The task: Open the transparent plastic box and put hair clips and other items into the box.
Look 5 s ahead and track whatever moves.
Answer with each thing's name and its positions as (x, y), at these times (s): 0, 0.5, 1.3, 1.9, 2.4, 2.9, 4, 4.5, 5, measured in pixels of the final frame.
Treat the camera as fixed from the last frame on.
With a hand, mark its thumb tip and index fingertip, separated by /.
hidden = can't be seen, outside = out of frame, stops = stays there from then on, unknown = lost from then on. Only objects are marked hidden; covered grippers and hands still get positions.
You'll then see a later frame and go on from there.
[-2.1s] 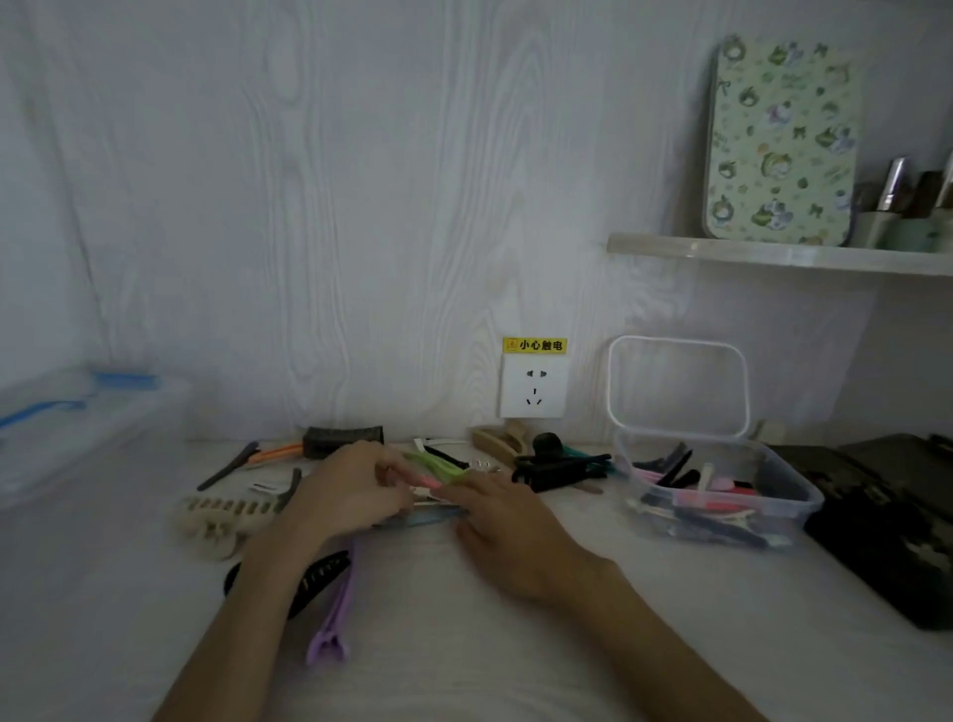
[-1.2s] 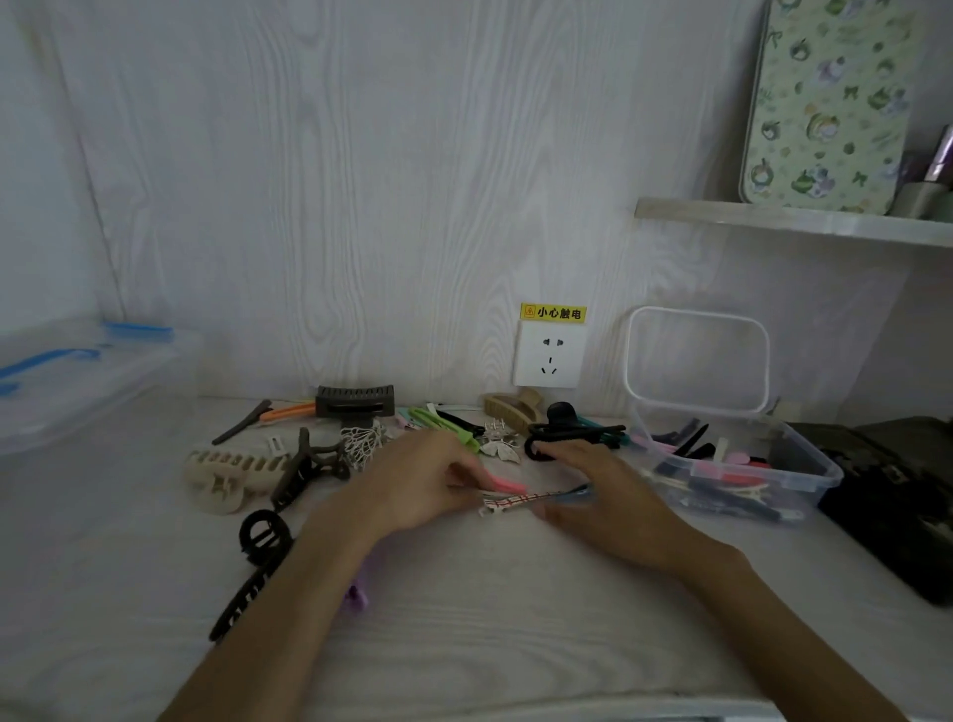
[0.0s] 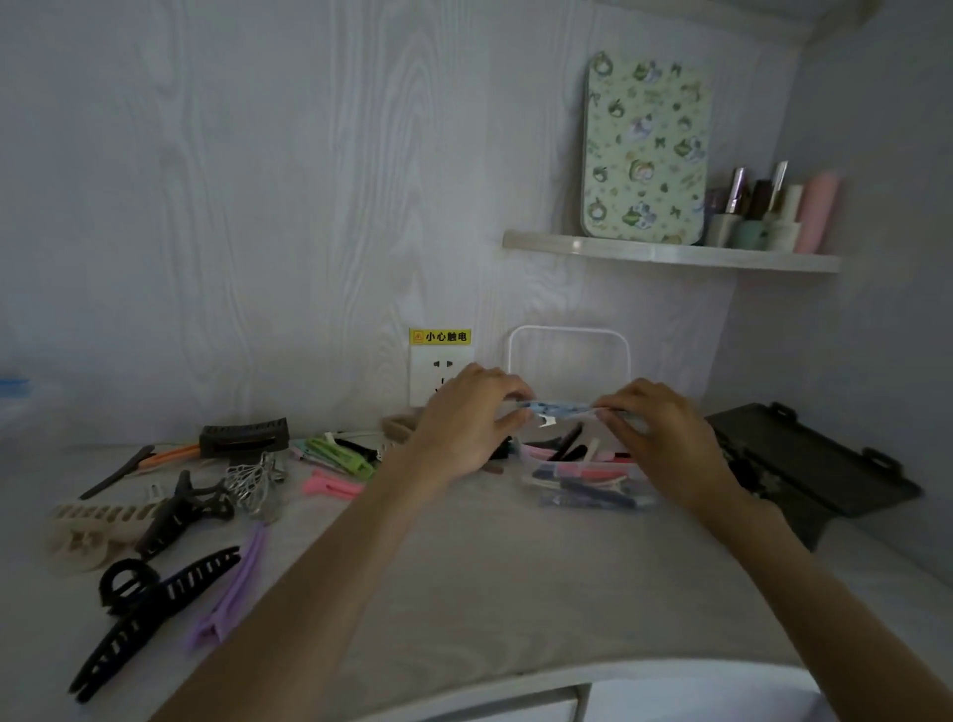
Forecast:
white patterned hair clip: (554, 418) (561, 457) (561, 457) (561, 457) hidden hidden hidden hidden hidden
long pink hair clip: (334, 487) (334, 487) (337, 497) (399, 491) (478, 416) (576, 477) stops
long lime green hair clip: (340, 456) (340, 456) (370, 488) (425, 487) (493, 469) (568, 448) stops
small pale teal hair clip: (305, 451) (305, 451) (316, 472) (324, 488) (331, 432) (521, 384) hidden hidden hidden
long purple hair clip: (234, 592) (234, 592) (234, 592) (234, 592) (234, 592) (234, 592) (221, 596) (328, 487) (286, 468)
slim black hair clip: (356, 448) (356, 448) (356, 448) (356, 448) (356, 448) (356, 448) (356, 448) (356, 448) (386, 477)
white hair clip: hidden hidden (341, 453) (341, 453) (341, 453) (341, 453) (341, 453) (341, 453) (258, 467)
left hand: (532, 406)/(534, 392) (450, 414)/(460, 406) (311, 445)/(346, 422) (335, 475)/(346, 470) (341, 429)/(344, 438) (512, 386)/(521, 380) (163, 550)/(200, 522) (296, 465)/(321, 440) (224, 462)/(229, 462)
right hand: (602, 413)/(594, 406) (599, 422)/(573, 413) (368, 503)/(358, 459) (430, 496)/(403, 469) (497, 433)/(476, 392) (632, 444)/(592, 430) (261, 568)/(238, 556) (337, 486)/(347, 476) (322, 466)/(316, 453)

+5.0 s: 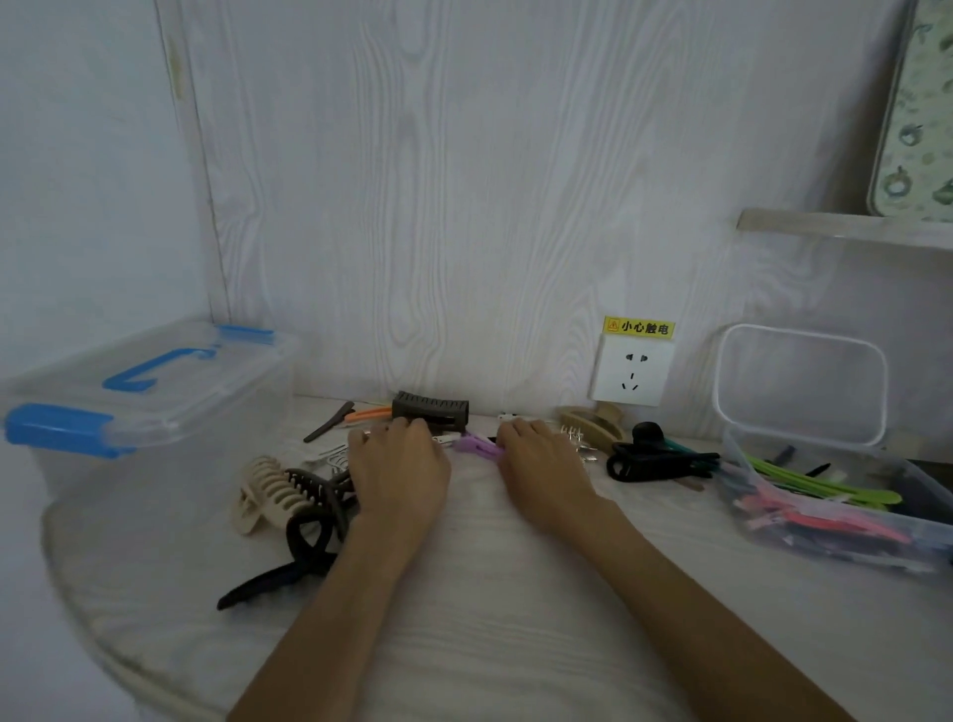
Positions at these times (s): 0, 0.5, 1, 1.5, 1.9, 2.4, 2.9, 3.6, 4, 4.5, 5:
long purple hair clip: (481, 447) (613, 519) (625, 504) (833, 422) (808, 491) stops
slim black hair clip: (575, 473) (620, 520) (622, 510) (801, 427) hidden hidden hidden hidden hidden hidden hidden
white hair clip: (445, 439) (525, 482) (539, 494) (549, 485) (789, 412) (860, 508) stops
long teal hair clip: (682, 450) hidden hidden hidden hidden hidden (656, 443) (604, 458) (608, 458) (604, 454) (789, 412)
small white hair clip: hidden (524, 418) (524, 418) (524, 418) (524, 418) (524, 418) hidden hidden hidden (515, 388) (664, 409)
black claw clip: (661, 463) (661, 463) (661, 463) (661, 463) (661, 463) (661, 463) (618, 493) (574, 490) stops
left hand: (427, 431)/(426, 430) (532, 475)/(523, 473) (536, 491)/(531, 489) (542, 487)/(538, 487) (766, 416)/(760, 414) (734, 426)/(726, 423) (623, 457)/(600, 463) (517, 394)/(523, 404) (515, 417)/(518, 403) (486, 374)/(487, 385) (640, 400)/(639, 410)
right hand: (509, 449)/(500, 434) (610, 532)/(595, 505) (625, 513)/(602, 486) (821, 438)/(805, 403) (878, 486)/(860, 462) (862, 453)/(832, 435) (678, 433)/(673, 414) (637, 474)/(614, 426) (631, 463)/(624, 444) (641, 460)/(630, 457) (829, 429)/(817, 411)

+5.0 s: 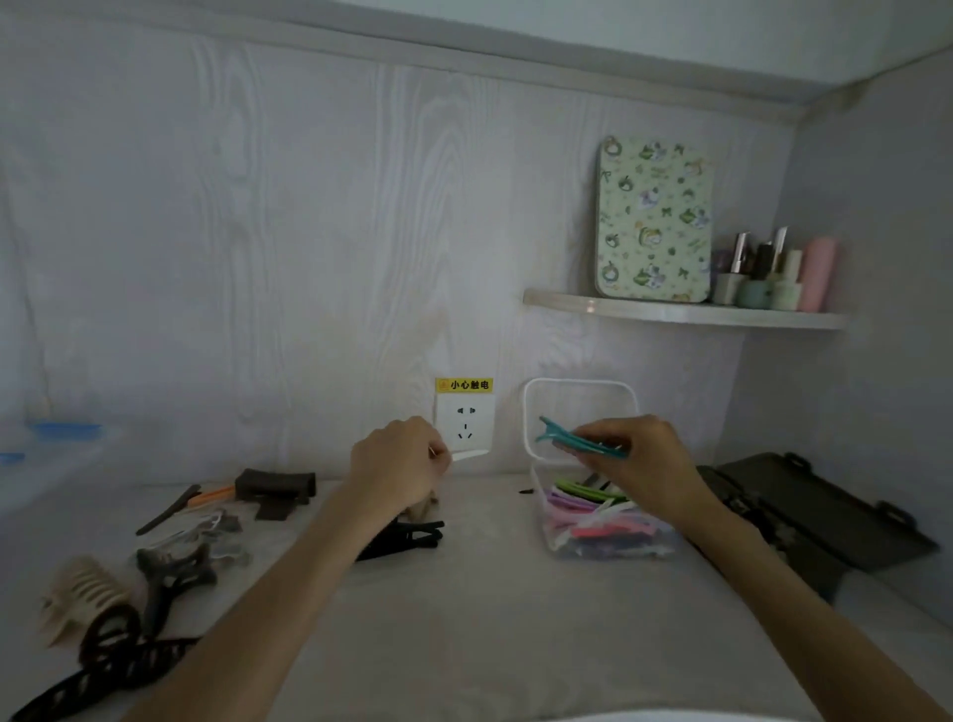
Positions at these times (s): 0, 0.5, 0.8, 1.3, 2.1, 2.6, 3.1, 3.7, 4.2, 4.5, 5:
long teal hair clip: (581, 441) (602, 512) stops
small white hair clip: (466, 454) (602, 491) (601, 493) (598, 495) (598, 495) (598, 495) (598, 495) (598, 495) (598, 495) (598, 495) hidden
long orange hair clip: (211, 496) (211, 496) (211, 496) (211, 496) (211, 496) (247, 489) (239, 517) (322, 450) (412, 479) (559, 434) (585, 466)
black slotted hair clip: hidden hidden hidden hidden hidden hidden hidden (295, 447) (385, 477) (558, 452) hidden
long brown hair clip: (168, 509) (168, 509) (168, 509) (168, 509) (168, 509) (168, 500) (159, 507) (231, 511) (269, 522) (258, 520) (264, 540)
large black looped claw clip: (107, 662) (107, 662) (107, 662) (145, 656) (341, 572) stops
left hand: (444, 449)/(447, 457) (592, 480)/(590, 484) (462, 481)/(470, 463) (161, 671)/(183, 559) (159, 535)/(168, 528) (177, 531)/(178, 514) (171, 529)/(178, 520) (217, 526)/(232, 518) (235, 523)/(245, 517) (234, 531)/(243, 513) (251, 576)/(250, 559)
right hand: (570, 454)/(565, 441) (673, 470)/(644, 457) (551, 461)/(525, 460) (321, 543)/(308, 515) (202, 509)/(193, 486) (279, 477)/(275, 473) (237, 502)/(240, 508) (303, 441)/(293, 449) (385, 475)/(380, 473) (553, 437)/(548, 458) (536, 492)/(519, 465)

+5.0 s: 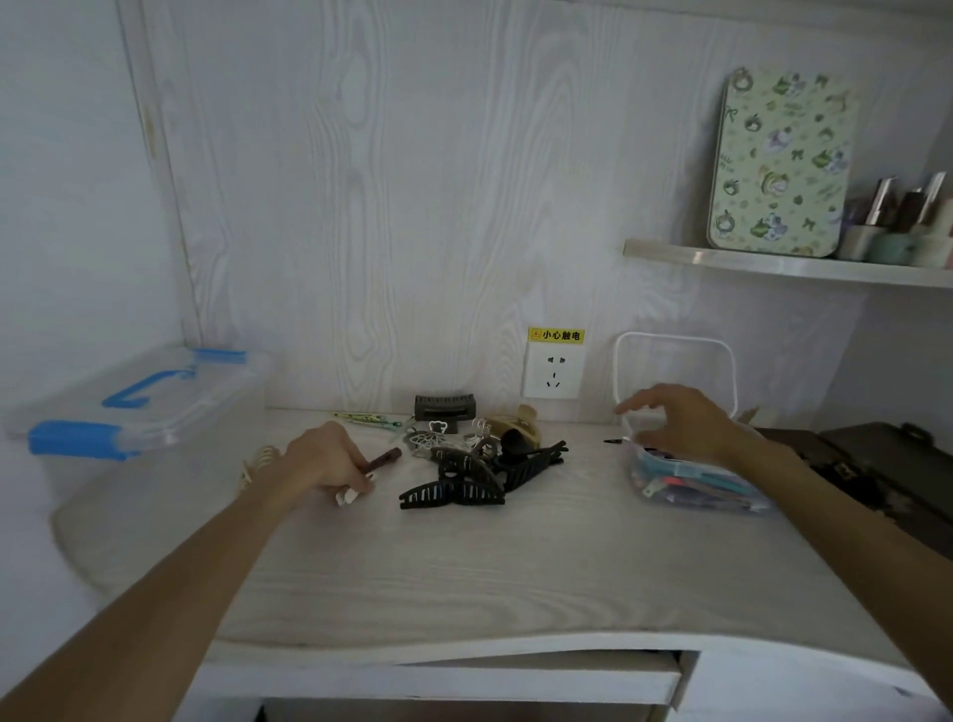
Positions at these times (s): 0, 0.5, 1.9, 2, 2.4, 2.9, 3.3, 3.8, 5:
long orange hair clip: (682, 416) (708, 450) stops
long white hair clip: (353, 490) (342, 483) (679, 445) stops
small mint hair clip: (387, 426) (387, 426) (387, 426) (387, 426) (387, 426) (384, 439) (355, 430) (322, 399) (689, 438)
yellow-green patterned hair clip: (359, 417) (359, 417) (359, 417) (359, 417) (359, 417) (359, 417) (359, 417) (364, 426) (755, 393)
left hand: (374, 489)/(370, 475) (372, 471)/(382, 465) (648, 423)/(648, 405) (609, 411)/(614, 407) (361, 434)/(366, 399) (364, 430)/(371, 416) (340, 430)/(328, 425) (315, 395)/(313, 400) (700, 434)/(698, 432)
right hand: (631, 440)/(614, 414) (427, 442)/(414, 409) (746, 434)/(716, 427) (703, 420)/(677, 416) (452, 415)/(433, 407) (418, 408)/(412, 411) (391, 411)/(403, 413) (355, 424)/(358, 424) (763, 406)/(758, 402)

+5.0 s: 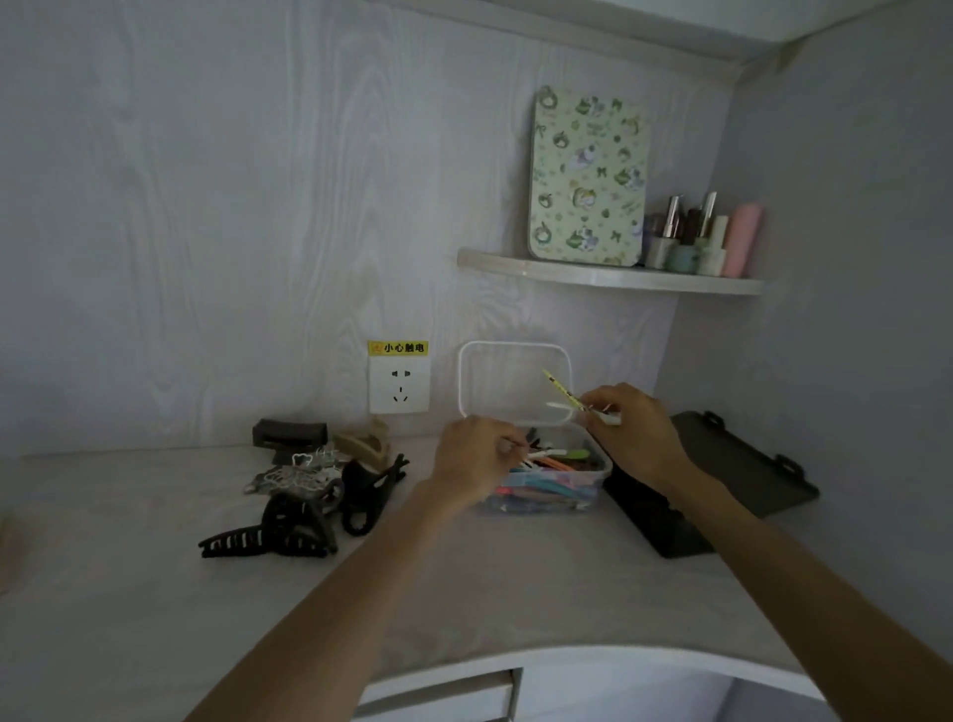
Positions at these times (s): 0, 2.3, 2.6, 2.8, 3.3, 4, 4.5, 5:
small clear box with hinged lid: (542, 472) (542, 472) (542, 472) (542, 472) (542, 472) (496, 561) (477, 491) (476, 494)
thin black hair clip: hidden hidden hidden (386, 421) (459, 517) hidden hidden hidden
thin black hair clip: hidden hidden hidden (548, 395) (588, 375) hidden hidden hidden

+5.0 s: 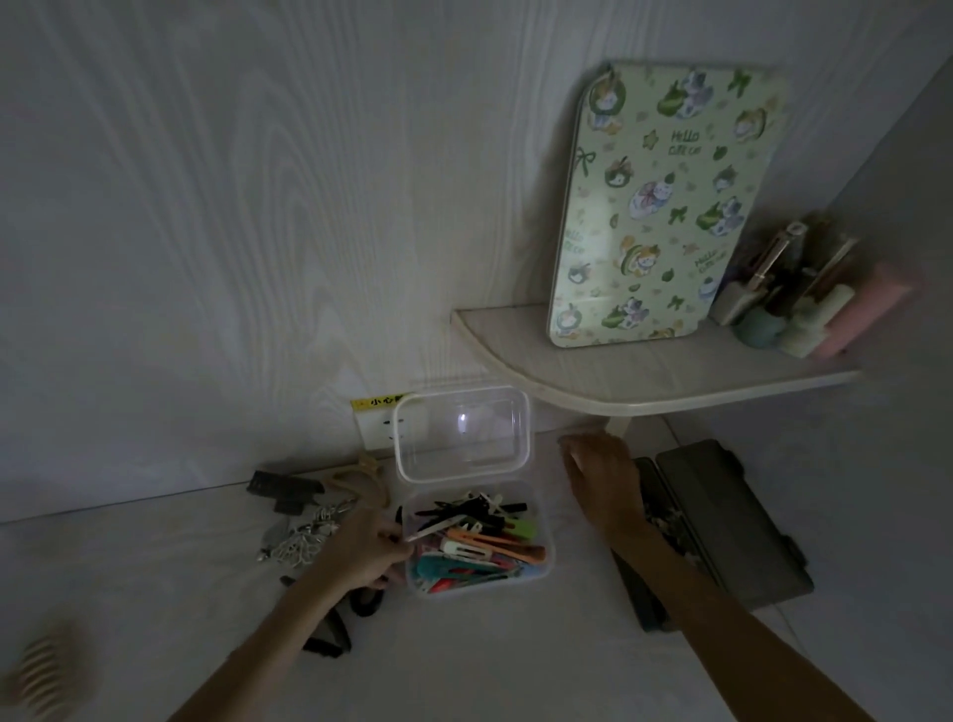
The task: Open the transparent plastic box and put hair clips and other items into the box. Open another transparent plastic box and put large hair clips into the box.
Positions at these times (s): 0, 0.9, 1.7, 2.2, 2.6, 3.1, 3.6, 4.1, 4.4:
small clear box with hinged lid: (475, 539) (558, 503) stops
large clear box with blue latches: hidden outside outside (63, 634) (45, 640) (23, 637) stops
clear lid with blue handle: hidden outside outside (105, 594) (113, 594) (134, 592) (105, 594) outside (17, 472)
left hand: (408, 541)/(409, 545) (348, 537)/(360, 526) outside (33, 633)/(70, 577) (7, 595)/(8, 604) outside outside outside outside
right hand: (567, 469)/(564, 464) (466, 495)/(446, 492) outside (197, 548)/(255, 538) (232, 565)/(238, 565) (256, 585)/(253, 557) (136, 614)/(177, 559) (121, 522)/(121, 472) (137, 478)/(150, 418)

